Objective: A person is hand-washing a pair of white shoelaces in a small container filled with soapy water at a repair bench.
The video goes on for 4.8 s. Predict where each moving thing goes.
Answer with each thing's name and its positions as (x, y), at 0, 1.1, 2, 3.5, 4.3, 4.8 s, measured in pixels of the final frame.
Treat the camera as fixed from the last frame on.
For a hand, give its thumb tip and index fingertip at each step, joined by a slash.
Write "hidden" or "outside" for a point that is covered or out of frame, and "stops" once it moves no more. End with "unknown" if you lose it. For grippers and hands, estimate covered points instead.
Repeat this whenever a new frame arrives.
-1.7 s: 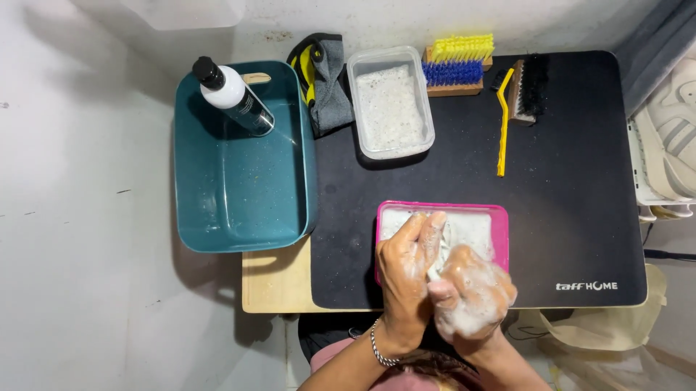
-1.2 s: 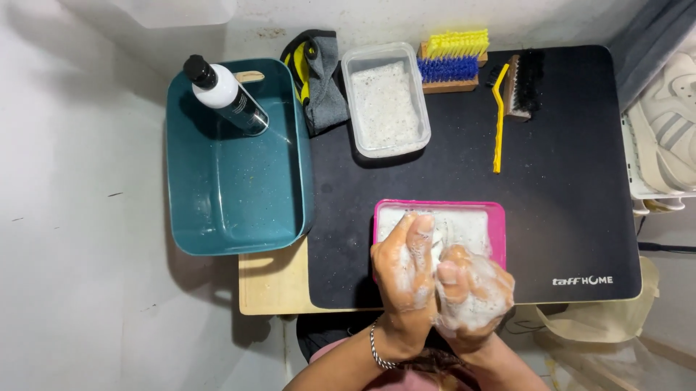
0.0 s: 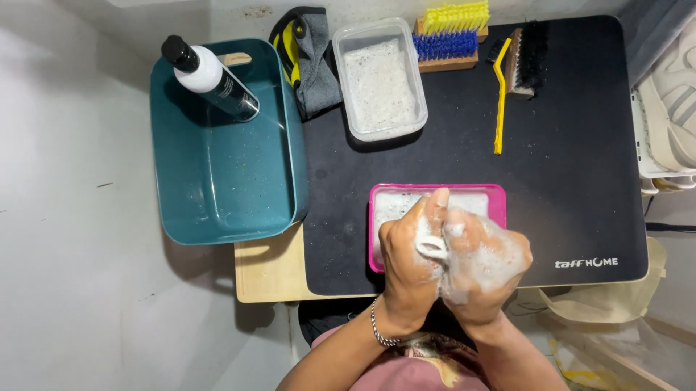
white shoelaces: (433, 249) (431, 243) hidden (439, 230) (512, 221) (530, 215)
left hand: (451, 206)/(443, 234) (443, 193)/(430, 238) (394, 226)/(414, 231) (464, 280)/(438, 197) (438, 253)/(435, 245) (435, 244)/(415, 259)
right hand: (472, 189)/(484, 236) (450, 232)/(448, 229) (425, 243)/(427, 204) (451, 244)/(446, 235) (556, 197)/(551, 191) (593, 194)/(597, 183)

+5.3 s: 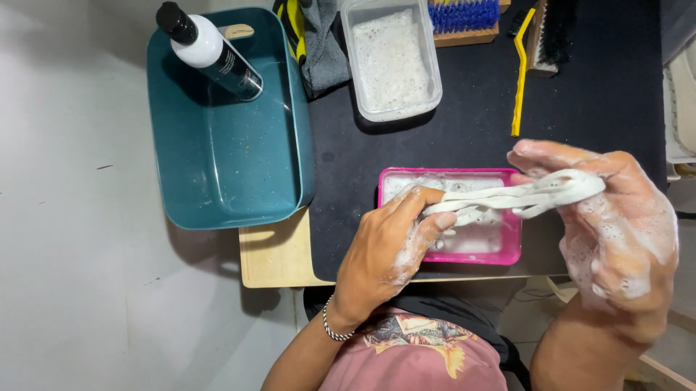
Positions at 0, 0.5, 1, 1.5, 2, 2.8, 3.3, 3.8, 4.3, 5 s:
white shoelaces: (517, 198) (458, 216) (437, 208) (456, 218) (440, 211) (456, 221) (442, 214) (443, 212) (446, 223) (444, 216)
left hand: (450, 219)/(441, 204) (428, 218)/(429, 202) (398, 218)/(413, 231) (428, 232)/(440, 203) (397, 219)/(415, 225) (426, 231)/(445, 191) (411, 209)/(425, 214) (410, 216)/(426, 206) (422, 229)/(416, 213) (419, 212)/(419, 221)
right hand: (573, 192)/(567, 177) (508, 220)/(473, 198) (442, 214)/(439, 192) (477, 226)/(463, 206) (460, 220)/(439, 209) (464, 238)/(457, 201) (450, 228)/(444, 192) (463, 218)/(443, 211) (475, 237)/(471, 215) (467, 225)/(454, 215)

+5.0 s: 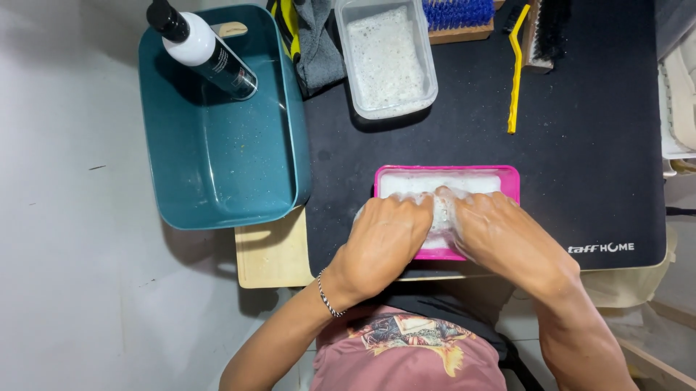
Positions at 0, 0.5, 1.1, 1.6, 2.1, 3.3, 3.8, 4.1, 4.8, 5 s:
white shoelaces: (442, 214) (447, 224) (436, 208) (468, 212) (466, 217) hidden hidden (449, 227) (473, 201) (474, 195)
left hand: (416, 210)/(417, 219) (410, 231)/(427, 192) (395, 208)/(411, 206) (440, 213)/(435, 209) (467, 220)/(459, 203) (460, 193)/(454, 231) (469, 212)/(462, 253) (439, 180)/(427, 223) (456, 207)/(469, 208) (453, 194)/(460, 177)
right hand: (465, 223)/(452, 212) (465, 255)/(445, 200) (451, 229)/(461, 208) (504, 200)/(503, 190) (498, 196)/(492, 210) (481, 179)/(491, 229) (528, 146)/(512, 203) (494, 167)/(484, 224) (442, 246)/(438, 187) (447, 203)/(450, 214)

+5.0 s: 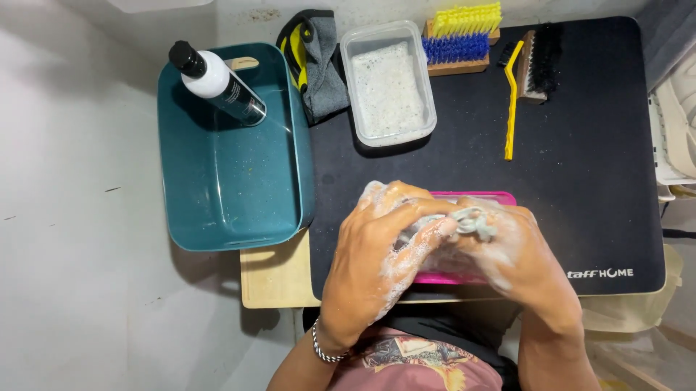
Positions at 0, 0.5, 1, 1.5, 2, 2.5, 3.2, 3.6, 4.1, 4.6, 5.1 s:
white shoelaces: (470, 224) (588, 236) (590, 256) (584, 268) (511, 238) (465, 231) (583, 232) (609, 245) (631, 240) (446, 219) (449, 252)
left hand: (449, 224)/(456, 207) (433, 248)/(426, 246) (449, 253)/(452, 248) (482, 276)/(459, 176) (421, 239)/(446, 244) (403, 220)/(425, 220) (444, 249)/(443, 235) (415, 242)/(409, 235) (416, 237)/(431, 231) (419, 216)/(432, 202) (446, 250)/(435, 233)
right hand: (445, 230)/(448, 240) (612, 227)/(569, 231) (649, 251)/(577, 266) (670, 252)/(621, 264) (516, 211)/(496, 186) (483, 227)/(477, 247) (632, 216)/(586, 234) (683, 238)/outside (679, 208)/(647, 253) (459, 229)/(426, 225) (453, 214)/(467, 222)

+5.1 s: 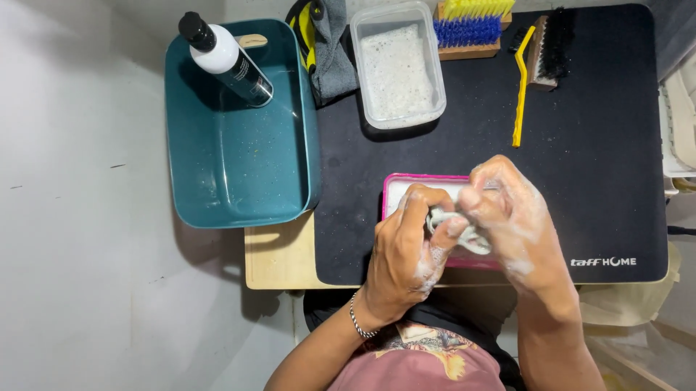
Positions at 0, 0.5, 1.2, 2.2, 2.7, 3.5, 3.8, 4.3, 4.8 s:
white shoelaces: (459, 230) (451, 226) (450, 244) (464, 232) (461, 206) (483, 202) (459, 229) (471, 218) (459, 213)
left hand: (458, 225)/(445, 211) (424, 184)/(434, 217) (433, 181)/(431, 212) (446, 204)/(448, 230) (437, 189)/(433, 178) (442, 191)/(414, 227) (452, 193)/(449, 232) (451, 198)/(452, 230) (417, 207)/(468, 210)
right hand: (464, 193)/(476, 202) (471, 201)/(462, 207) (458, 201)/(466, 250) (485, 181)/(472, 206) (456, 206)/(458, 196) (513, 197)/(504, 166) (475, 211)/(473, 245) (522, 211)/(466, 227) (437, 211)/(453, 188)

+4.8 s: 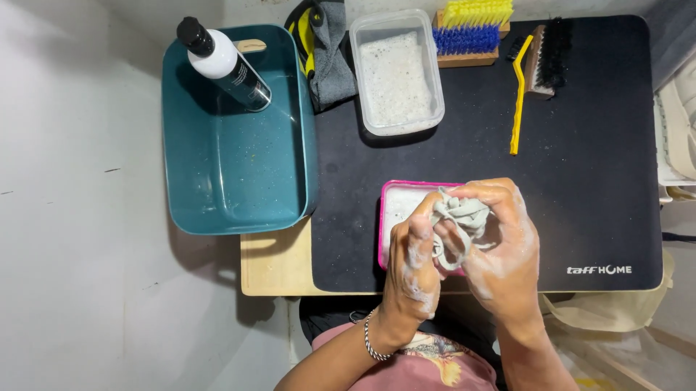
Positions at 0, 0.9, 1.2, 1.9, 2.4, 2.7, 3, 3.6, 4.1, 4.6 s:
white shoelaces: (459, 223) (473, 247) (463, 248) (448, 237) (448, 239) (472, 250) (458, 257) (463, 240) (474, 208) (458, 220)
left hand: (418, 217)/(467, 219) (458, 219)/(468, 245) (471, 221)/(466, 238) (457, 205)/(447, 241) (454, 203)/(446, 237) (477, 232)/(477, 233) (447, 217)/(445, 254) (454, 210)/(447, 243) (448, 218)/(481, 199) (425, 205)/(440, 193)
right hand: (437, 221)/(453, 198) (506, 223)/(460, 204) (501, 217)/(493, 257) (484, 233)/(482, 275) (482, 230)/(482, 277) (509, 201)/(510, 238) (466, 228)/(467, 216) (493, 177)/(495, 210) (445, 216)/(456, 186) (481, 234)/(451, 198)

